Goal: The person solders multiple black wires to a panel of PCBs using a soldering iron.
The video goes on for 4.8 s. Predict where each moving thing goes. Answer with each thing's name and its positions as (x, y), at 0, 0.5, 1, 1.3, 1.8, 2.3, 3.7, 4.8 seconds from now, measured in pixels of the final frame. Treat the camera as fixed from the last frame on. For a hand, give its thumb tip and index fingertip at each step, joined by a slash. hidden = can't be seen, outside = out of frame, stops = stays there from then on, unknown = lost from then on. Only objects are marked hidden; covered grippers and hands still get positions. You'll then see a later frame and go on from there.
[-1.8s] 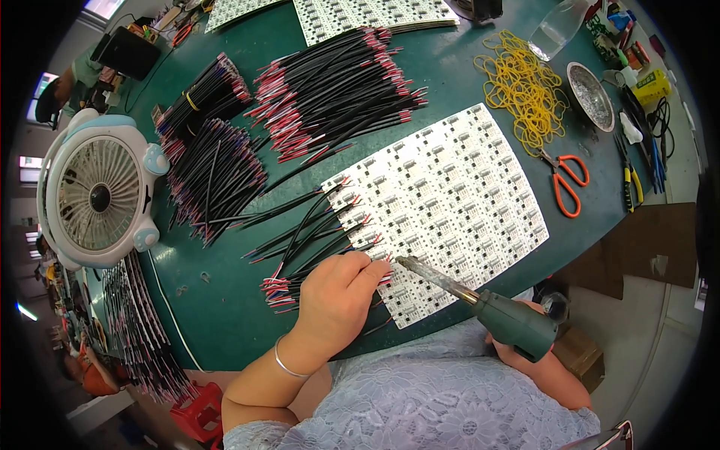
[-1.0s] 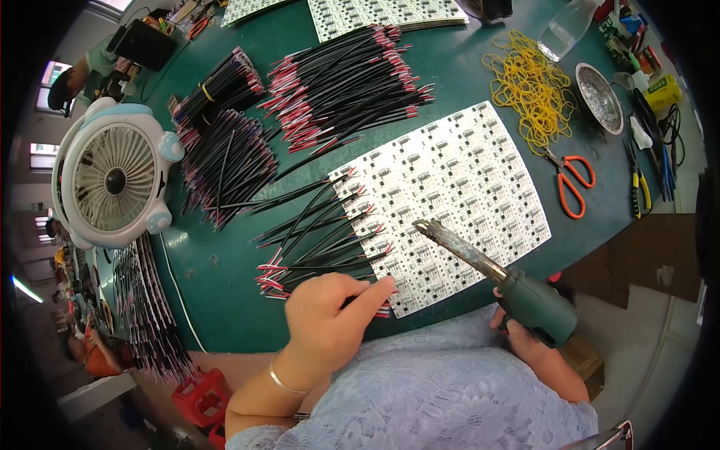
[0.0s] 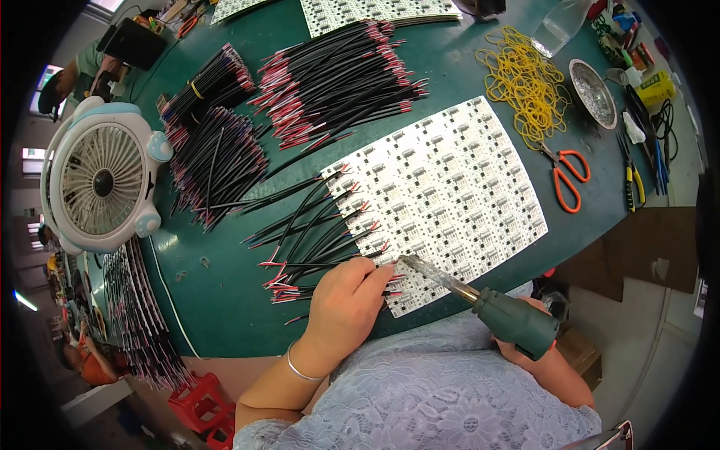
green soldering iron: (495, 309) (497, 311) (505, 315) (496, 315) (530, 306) (518, 317) (501, 323) (501, 327)
bunch of black wires with red and white tips: (332, 288) (333, 287) (333, 286) (333, 287) (334, 289) (337, 312) (334, 305) (333, 300)
left hand: (373, 291)/(388, 270) (372, 287)/(386, 270) (369, 287)/(386, 271) (369, 285)/(387, 271) (371, 291)/(389, 272) (382, 307)/(399, 289) (379, 299)/(392, 288) (377, 296)/(394, 288)
right hand: (492, 330)/(490, 318) (495, 332)/(490, 321) (493, 336)/(494, 324) (493, 335)/(492, 324) (508, 333)/(503, 321) (506, 342)/(501, 330) (501, 346)/(498, 334) (502, 347)/(497, 338)

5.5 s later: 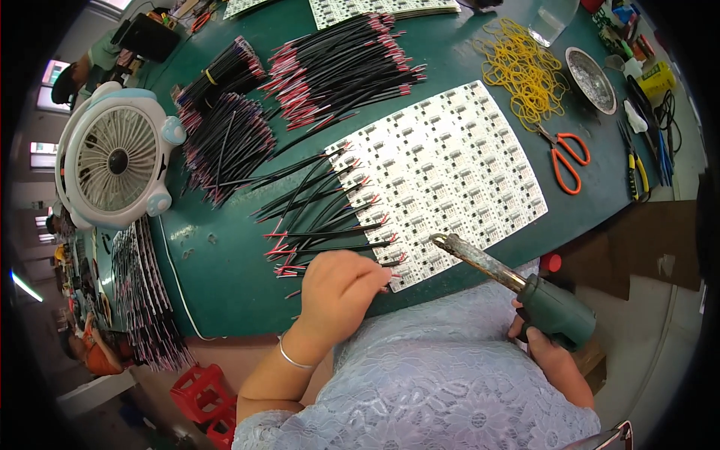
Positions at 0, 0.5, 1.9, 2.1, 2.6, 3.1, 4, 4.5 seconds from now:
green soldering iron: (538, 298) (518, 314) (504, 317) (510, 319) (507, 320) (541, 307) (548, 150) (549, 141)
bunch of black wires with red and white tips: (335, 276) (350, 299) (349, 301) (350, 300) (348, 297) (348, 296) (307, 53) hidden
left hand: (376, 281)/(382, 275) (402, 293)/(408, 283) (392, 295)/(406, 283) (392, 295)/(406, 283) (391, 292)/(404, 284) (392, 290)/(404, 282) (346, 39)/(342, 24) (241, 139)/(238, 119)
right hand: (518, 327)/(517, 314) (513, 338)/(510, 325) (506, 344)/(505, 326) (509, 343)/(506, 328) (510, 346)/(506, 330) (518, 348)/(526, 314) (541, 171)/(528, 151) (548, 170)/(531, 151)

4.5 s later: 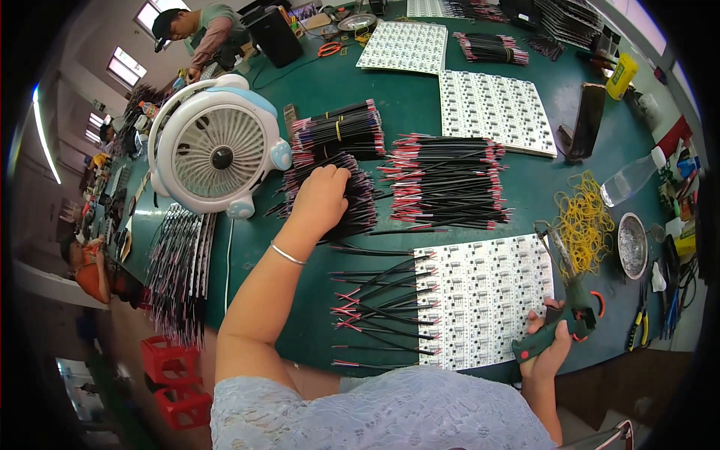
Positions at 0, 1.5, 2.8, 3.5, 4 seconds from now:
green soldering iron: (576, 297) (593, 291) (498, 313) (501, 317) (534, 312)
bunch of black wires with blue and pink tips: (326, 190) (321, 228) (396, 265) stops
left hand: (342, 196)/(346, 178) (335, 219)/(333, 203) (419, 265)/(427, 253) (418, 267)/(430, 255) (416, 270)/(428, 256)
right hand: (565, 320)/(560, 299) (585, 323)/(577, 291) (498, 341)/(496, 322) (495, 353)/(498, 329) (513, 343)/(514, 322)

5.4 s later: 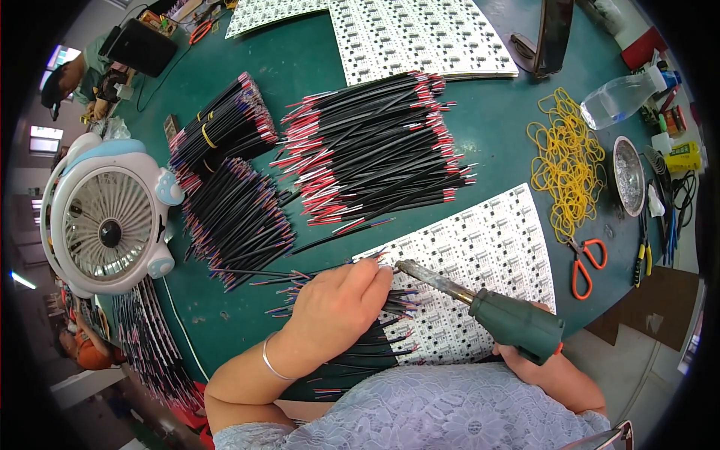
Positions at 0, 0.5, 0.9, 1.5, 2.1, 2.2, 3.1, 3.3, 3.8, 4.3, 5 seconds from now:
green soldering iron: (492, 312) (493, 307) (493, 307) (519, 307) (496, 316) (492, 317) (540, 318) (525, 325) (494, 332) (498, 343) (490, 339)
bunch of black wires with blue and pink tips: (341, 300) (341, 293) (340, 295) (340, 297) (342, 297) (342, 297) (350, 324) (341, 321) stops
right hand: (492, 350)/(491, 327) (495, 349)/(494, 324) (496, 347)/(496, 321) (515, 343)/(507, 310) (497, 351)/(493, 331) (496, 349)/(492, 330) (527, 356)/(524, 312) (512, 360)/(511, 328) (499, 360)/(494, 339) (498, 359)/(491, 346) (496, 368)/(491, 351)

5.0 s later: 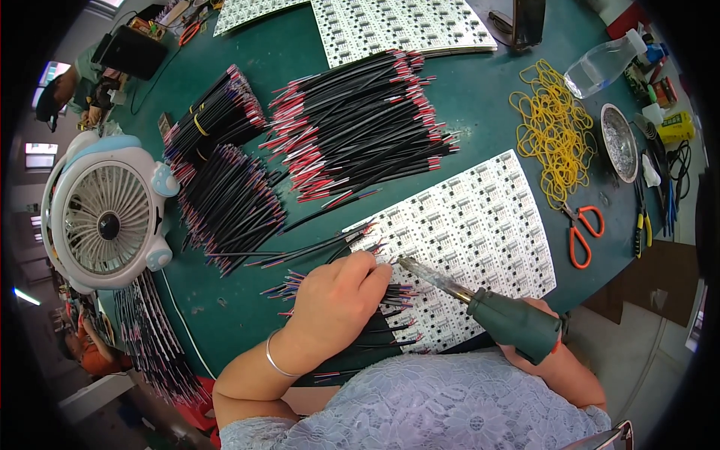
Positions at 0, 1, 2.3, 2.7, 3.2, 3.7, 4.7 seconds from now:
green soldering iron: (489, 312) (528, 315) (494, 326) (489, 330) (505, 332) (491, 332) (526, 339)
bunch of black wires with blue and pink tips: (340, 296) (341, 308) (349, 311) (351, 310) (351, 310) (351, 312) (350, 326)
left hand: (371, 285)/(385, 270) (368, 303)/(377, 287) (378, 299)/(395, 281) (377, 298)/(393, 280) (374, 299)/(393, 281) (379, 299)/(396, 284) (375, 318)/(392, 303)
right hand: (498, 343)/(491, 324) (519, 351)/(517, 313) (495, 352)/(491, 333) (495, 356)/(486, 338) (497, 352)/(498, 335) (494, 356)/(493, 337) (511, 361)/(509, 340)

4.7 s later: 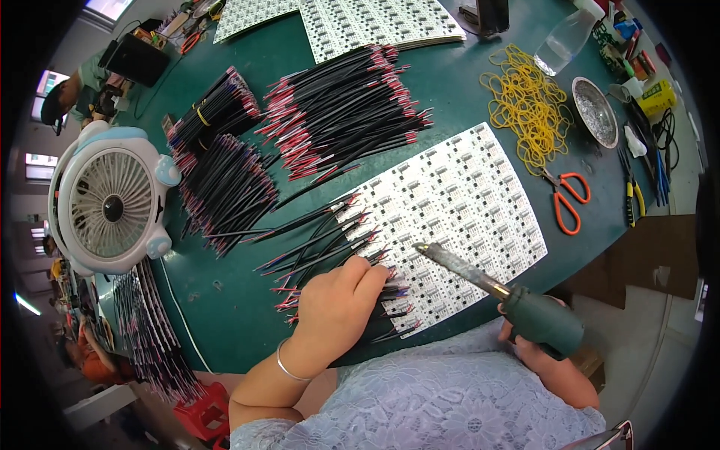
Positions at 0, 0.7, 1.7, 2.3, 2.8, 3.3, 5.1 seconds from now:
green soldering iron: (522, 308) (495, 311) (503, 314) (490, 315) (545, 293) (513, 320) (513, 332)
bunch of black wires with blue and pink tips: (341, 299) (343, 299) (345, 298) (344, 299) (343, 302) (349, 308) (352, 314)
left hand: (365, 293)/(381, 274) (375, 291)/(390, 272) (374, 293)/(390, 271) (375, 290)/(392, 273) (379, 293)/(390, 277) (382, 301)/(391, 291) (382, 306)/(398, 292)
right hand: (509, 332)/(504, 311) (496, 331)/(491, 316) (495, 337)/(496, 320) (492, 344)/(490, 315) (529, 330)/(518, 292) (502, 342)/(499, 325) (500, 354)/(498, 337)

